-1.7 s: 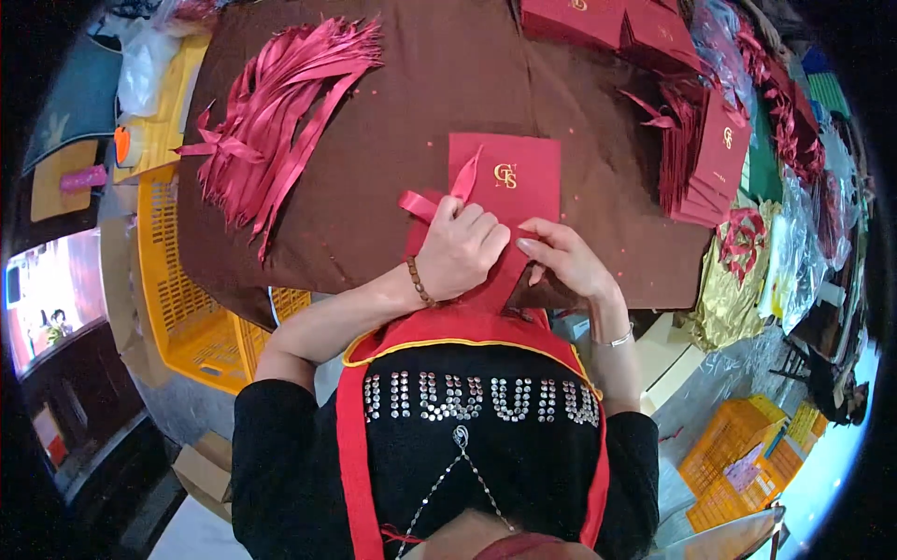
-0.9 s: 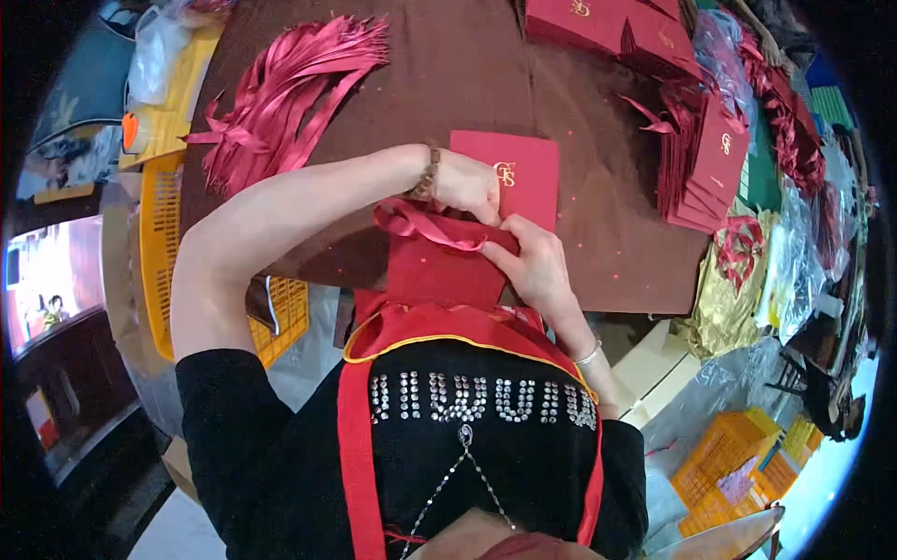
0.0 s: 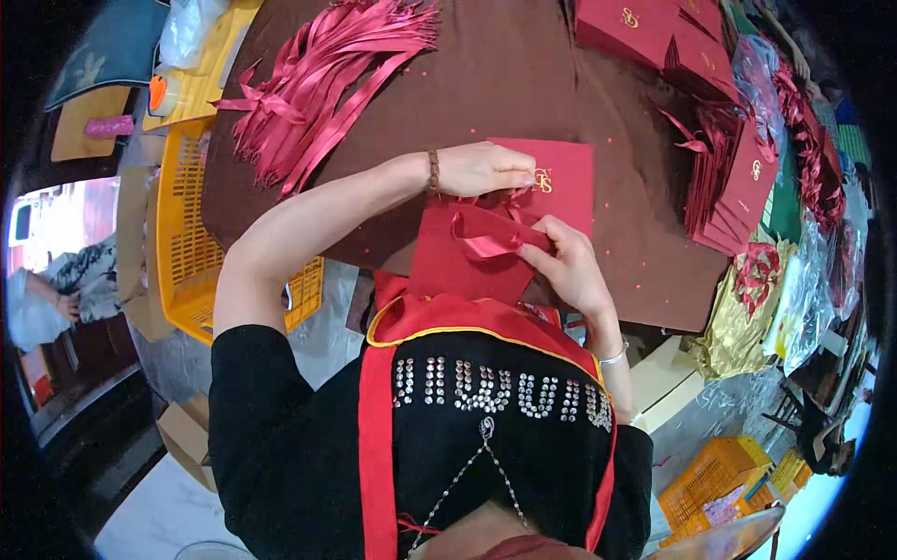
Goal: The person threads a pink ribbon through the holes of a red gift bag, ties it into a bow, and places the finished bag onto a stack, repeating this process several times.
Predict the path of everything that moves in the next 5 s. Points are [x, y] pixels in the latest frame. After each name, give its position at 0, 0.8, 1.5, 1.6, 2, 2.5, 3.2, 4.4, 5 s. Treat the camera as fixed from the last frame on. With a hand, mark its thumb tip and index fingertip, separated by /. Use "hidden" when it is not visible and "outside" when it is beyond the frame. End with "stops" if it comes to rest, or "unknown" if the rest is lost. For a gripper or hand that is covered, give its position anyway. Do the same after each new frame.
red gift bag with gold logo: [469, 259] [509, 211] [513, 218] [516, 233] [519, 255] [511, 254] [515, 247] [513, 252] [513, 255]
pink satin ribbon: [485, 244] [552, 177] [572, 159] [563, 170] [573, 193] [574, 195] [571, 185] [568, 193] [572, 192]
pink satin ribbon: hidden hidden hidden hidden hidden hidden [321, 138] [370, 149] [390, 147]
left hand: [531, 181]/[513, 187] [478, 76]/[488, 68] [490, 189]/[480, 131] [492, 210]/[484, 151] [498, 221]/[499, 185] [405, 66]/[396, 64] [380, 50]/[377, 47] [468, 195]/[469, 185] [498, 205]/[499, 196]
right hand: [521, 248]/[530, 239] [563, 223]/[570, 211] [552, 205]/[559, 179] [550, 206]/[555, 183] [568, 204]/[577, 190] [538, 225]/[547, 206] [533, 206]/[545, 195] [543, 208]/[537, 202] [537, 208]/[532, 202]

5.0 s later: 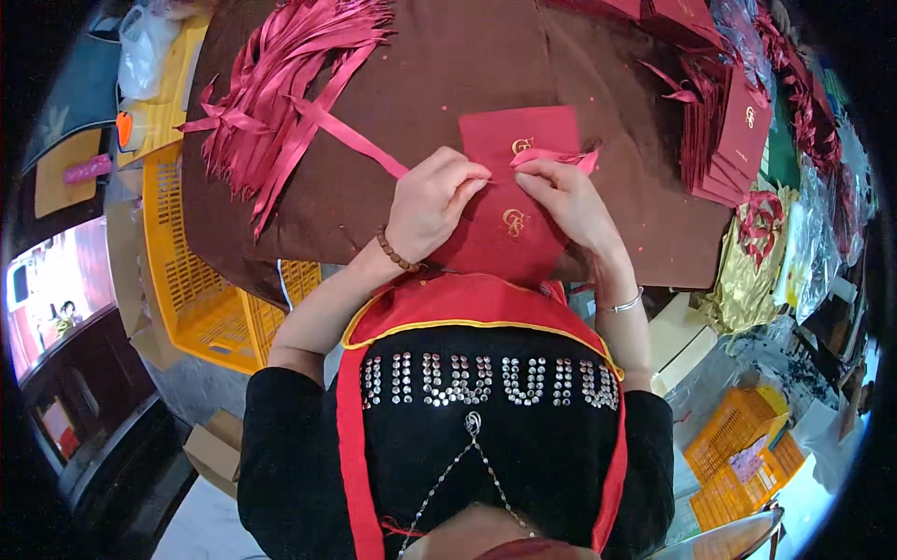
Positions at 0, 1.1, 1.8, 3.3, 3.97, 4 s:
red gift bag with gold logo: [505, 231] [509, 246] [479, 244] [489, 230] [498, 227] [497, 227]
pink satin ribbon: [357, 140] [356, 162] [369, 151] [411, 174] [444, 168] [449, 169]
left hand: [481, 182]/[480, 173] [492, 207]/[491, 201] [483, 171]/[487, 171] [361, 125]/[348, 122] [397, 126]/[394, 101] [419, 138]/[419, 107]
right hand: [523, 179]/[518, 173] [520, 194]/[515, 183] [498, 209]/[501, 194] [539, 217]/[544, 189] [559, 205]/[551, 203] [557, 204]/[550, 203]

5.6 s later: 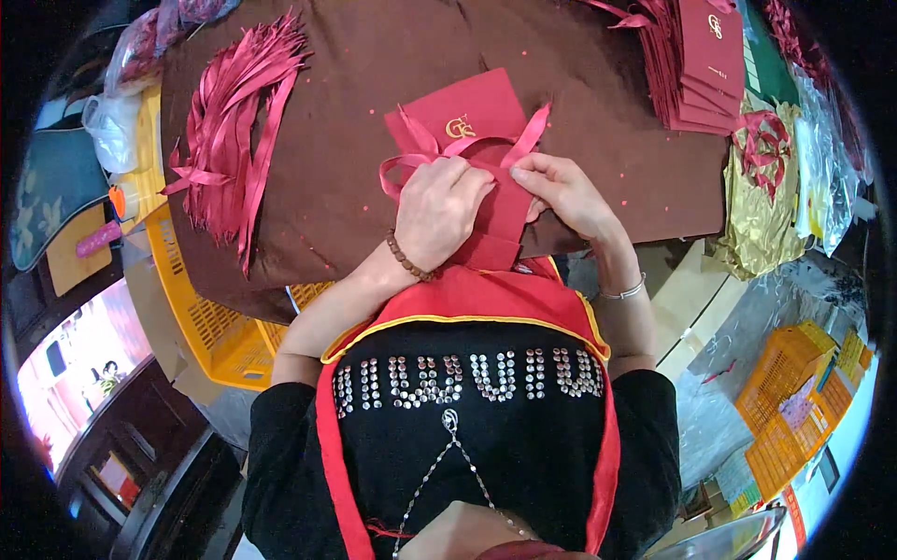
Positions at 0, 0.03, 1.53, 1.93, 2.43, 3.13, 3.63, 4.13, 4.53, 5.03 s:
red gift bag with gold logo: [491, 221] [491, 221] [496, 225] [500, 228] [454, 241] [446, 230] [440, 230] [447, 230] [444, 234] [428, 232]
pink satin ribbon: [519, 146] [518, 146] [515, 147] [518, 147] [509, 147] [508, 146] [506, 152] [504, 153] [498, 150] [478, 138]
pink satin ribbon: [392, 171] [392, 171] [390, 176] [397, 192] [442, 223] [438, 234] [451, 240] [457, 235] [455, 241] [426, 203]
left hand: [485, 187]/[484, 183] [486, 187]/[484, 183] [483, 194]/[479, 186] [490, 198]/[488, 186] [472, 190]/[478, 189] [483, 189]/[469, 192] [479, 154]/[469, 164] [461, 126]/[452, 131] [450, 139]/[441, 143] [419, 78]/[429, 93]
right hand: [515, 171]/[507, 180] [515, 172]/[506, 180] [516, 179]/[505, 184] [515, 189]/[506, 186] [487, 208]/[503, 182] [487, 211]/[497, 189] [495, 219]/[498, 203] [499, 213]/[500, 196] [496, 217]/[498, 198] [470, 215]/[475, 193]

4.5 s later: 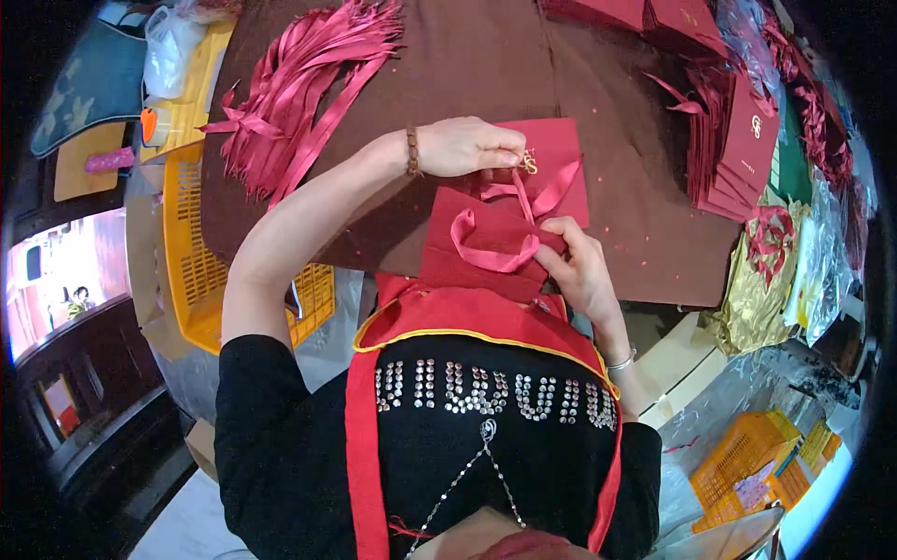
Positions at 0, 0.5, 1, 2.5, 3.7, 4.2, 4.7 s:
red gift bag with gold logo: [484, 252] [471, 245] [492, 239] [524, 187] [616, 181] [733, 126] [715, 149]
pink satin ribbon: [552, 189] [540, 174] [558, 171] [551, 143] [567, 92] [735, 62] [699, 73]
pink satin ribbon: [493, 260] [483, 214] [505, 201] [570, 173] [659, 116] [764, 91] [748, 121]
left hand: [516, 167]/[503, 169] [513, 104]/[516, 121] [471, 95]/[473, 103] [470, 170]/[484, 138] [595, 155]/[597, 123] [729, 108]/[721, 72] [687, 146]/[665, 87]
right hand: [535, 249]/[541, 231] [515, 240]/[523, 222] [537, 232]/[546, 214] [552, 201]/[561, 183] [657, 215]/[618, 184] [759, 157]/[767, 156] [733, 171]/[737, 164]

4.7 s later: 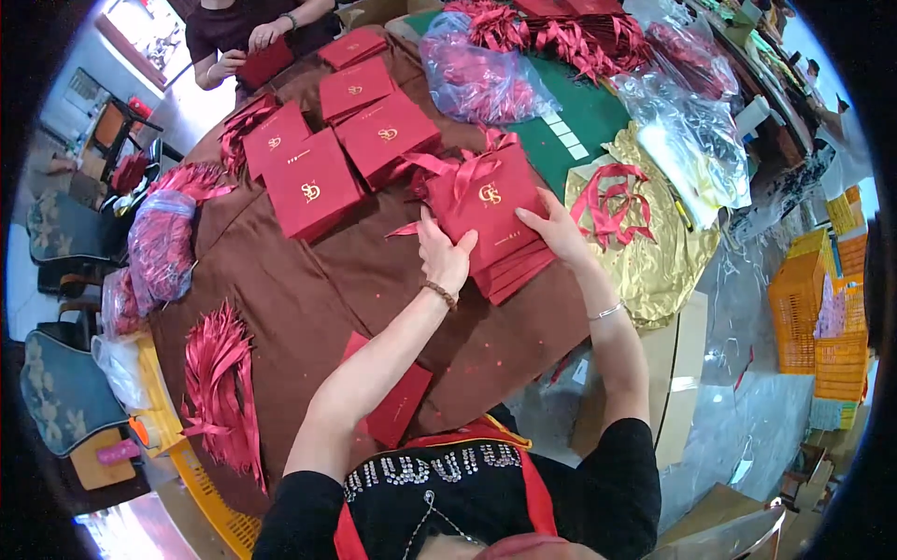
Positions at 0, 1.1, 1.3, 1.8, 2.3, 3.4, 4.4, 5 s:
red gift bag with gold logo: [491, 207] [484, 170] stops
red gift bag with gold logo: [394, 395] [394, 395] [386, 388] [412, 392] [421, 412] [417, 418] [417, 420] [403, 435]
pink satin ribbon: [474, 171] hidden hidden hidden [457, 138] stops
pink satin ribbon: hidden hidden hidden [263, 443] [267, 431] [295, 441] [298, 438] [335, 434]
pink satin ribbon: hidden hidden hidden [258, 463] [260, 452] [260, 435] stops
left hand: [470, 232]/[420, 204] [269, 394]/[260, 384] [264, 401]/[252, 394] [293, 394]/[276, 382] [287, 361]/[283, 359] [364, 411]/[359, 409] [370, 415]/[366, 411] [362, 410]/[370, 403]
right hand: [517, 207]/[525, 187] [388, 304]/[375, 285] [354, 374]/[333, 356] [383, 382]/[369, 361] [384, 391]/[388, 384] [382, 395]/[382, 390] [374, 398]/[373, 390] [368, 423]/[359, 413]

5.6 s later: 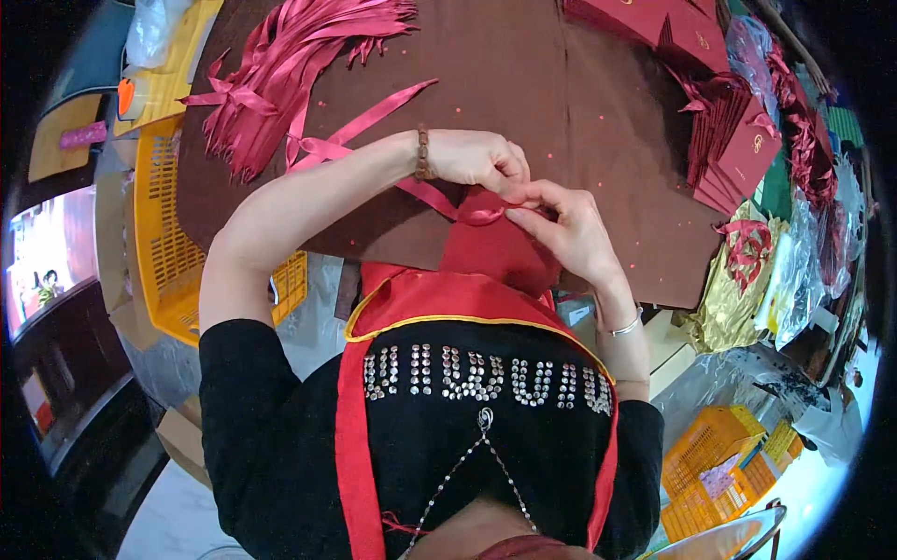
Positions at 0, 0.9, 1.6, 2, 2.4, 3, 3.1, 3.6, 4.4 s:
red gift bag with gold logo: [498, 248] [503, 237] [501, 244] [501, 241] [508, 247] [525, 257] [525, 258] [513, 277] [484, 252]
pink satin ribbon: [428, 193] [453, 167] [494, 145] [511, 150] [507, 158] [458, 185] [458, 187] [474, 183] [505, 225]
left hand: [513, 200]/[501, 200] [452, 91]/[436, 86] [525, 197]/[532, 188] [521, 196]/[526, 188] [526, 212]/[528, 203] [536, 219]/[531, 217] [536, 220]/[532, 217] [544, 240]/[542, 230] [521, 197]/[514, 193]
right hand: [515, 216]/[513, 202] [555, 224]/[562, 201] [556, 230]/[561, 213] [558, 231]/[556, 222] [556, 211]/[547, 217] [555, 217]/[548, 220] [555, 218]/[550, 219] [558, 226]/[553, 221] [538, 234]/[540, 221]

